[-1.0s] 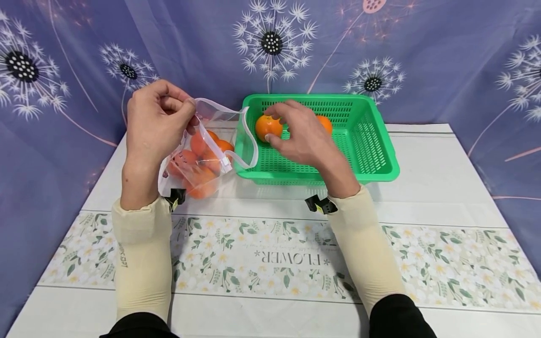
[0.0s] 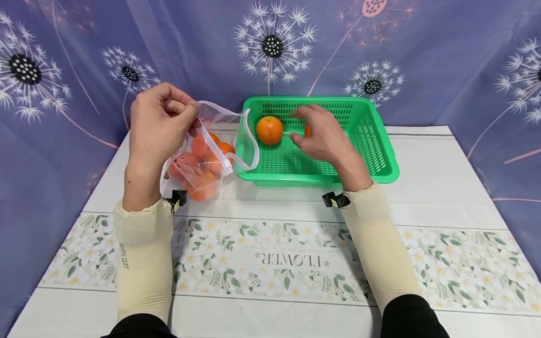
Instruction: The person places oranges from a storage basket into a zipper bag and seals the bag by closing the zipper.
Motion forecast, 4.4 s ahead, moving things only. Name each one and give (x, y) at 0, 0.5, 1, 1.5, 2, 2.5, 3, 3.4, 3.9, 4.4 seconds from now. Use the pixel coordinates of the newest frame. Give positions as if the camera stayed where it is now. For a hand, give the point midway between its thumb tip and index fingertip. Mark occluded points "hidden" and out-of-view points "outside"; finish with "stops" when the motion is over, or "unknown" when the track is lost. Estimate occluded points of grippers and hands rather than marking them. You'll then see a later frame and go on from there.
orange: (314, 131) (314, 131) (317, 130) (318, 133) (317, 134) (315, 144) stops
right hand: (293, 125) (305, 123) (312, 129) (315, 136) (314, 139) (315, 144) (315, 152) (315, 152) (313, 151) (312, 148)

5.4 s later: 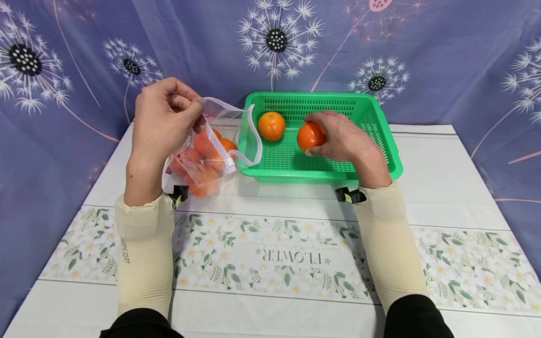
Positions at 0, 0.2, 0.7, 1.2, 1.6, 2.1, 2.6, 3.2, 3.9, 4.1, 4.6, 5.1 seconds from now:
orange: (312, 137) (310, 136) (306, 135) (301, 133) (294, 134) (286, 136) (277, 138) (266, 140) (251, 137) (250, 136) (244, 142) (220, 143)
right hand: (310, 137) (307, 136) (304, 134) (299, 132) (292, 135) (282, 139) (273, 142) (263, 143) (247, 139) (245, 137) (242, 145) (237, 149)

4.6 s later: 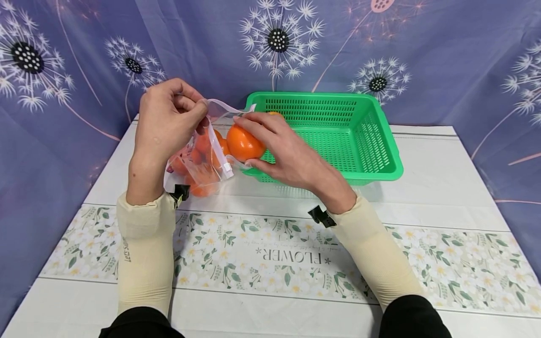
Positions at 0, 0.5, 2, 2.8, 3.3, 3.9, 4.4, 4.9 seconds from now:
orange: (245, 142) (221, 142) (201, 147) stops
right hand: (243, 144) (238, 148) (263, 130) (275, 109) (275, 106) (273, 103) (272, 114) (270, 124)

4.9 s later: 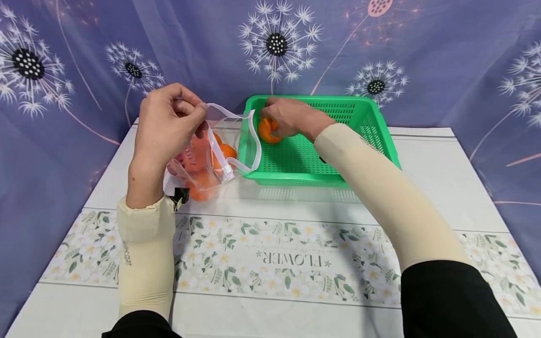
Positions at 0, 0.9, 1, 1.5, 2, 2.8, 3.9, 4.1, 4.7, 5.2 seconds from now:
orange: (270, 130) (271, 133) (271, 134) (271, 135) (269, 127) (274, 123) (276, 113) (273, 115) (263, 125) (252, 134)
right hand: (269, 127) (271, 137) (271, 137) (271, 137) (268, 129) (272, 125) (273, 117) (270, 118) (261, 129) (250, 140)

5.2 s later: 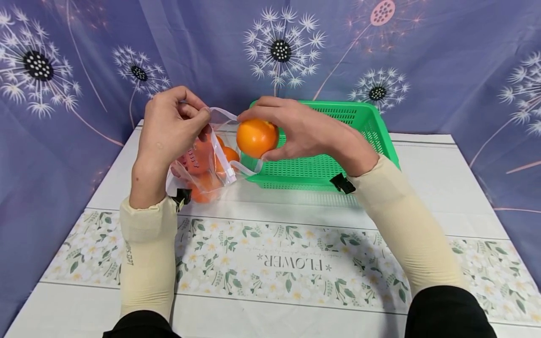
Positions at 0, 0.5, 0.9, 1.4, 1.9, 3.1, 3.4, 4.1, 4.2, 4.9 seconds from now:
orange: (257, 137) (248, 144) (245, 145) (226, 152) stops
right hand: (254, 143) (244, 150) (241, 151) (239, 148) (244, 147) (251, 154) (247, 164) (228, 185) stops

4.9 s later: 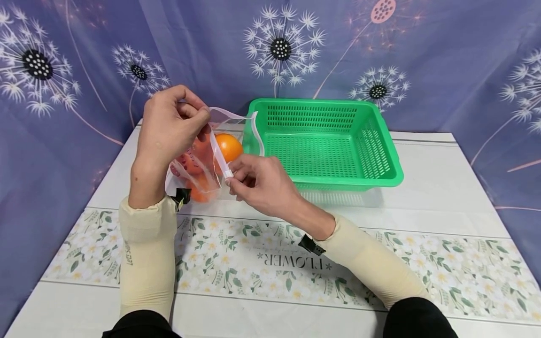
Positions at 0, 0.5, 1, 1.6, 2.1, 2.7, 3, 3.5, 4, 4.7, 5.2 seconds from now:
clear zipper bag with pink trim: (209, 158) (210, 158) (213, 164) (221, 190) (235, 207) (239, 210) (241, 205) (242, 197) (245, 199) (261, 192) (277, 196)
orange: (226, 150) (227, 150) (228, 154) (233, 166) (244, 180) (248, 182) (247, 177) (245, 172) (245, 174) (260, 174) (268, 177)
left hand: (208, 110) (207, 110) (196, 108) (183, 105) (228, 124) (245, 139) (238, 135) (215, 128) (201, 139) (201, 155) (199, 162)
right hand: (230, 181) (235, 180) (242, 179) (266, 188) (289, 192) (295, 188) (297, 176) (301, 159) (305, 154) (331, 148) (362, 151)

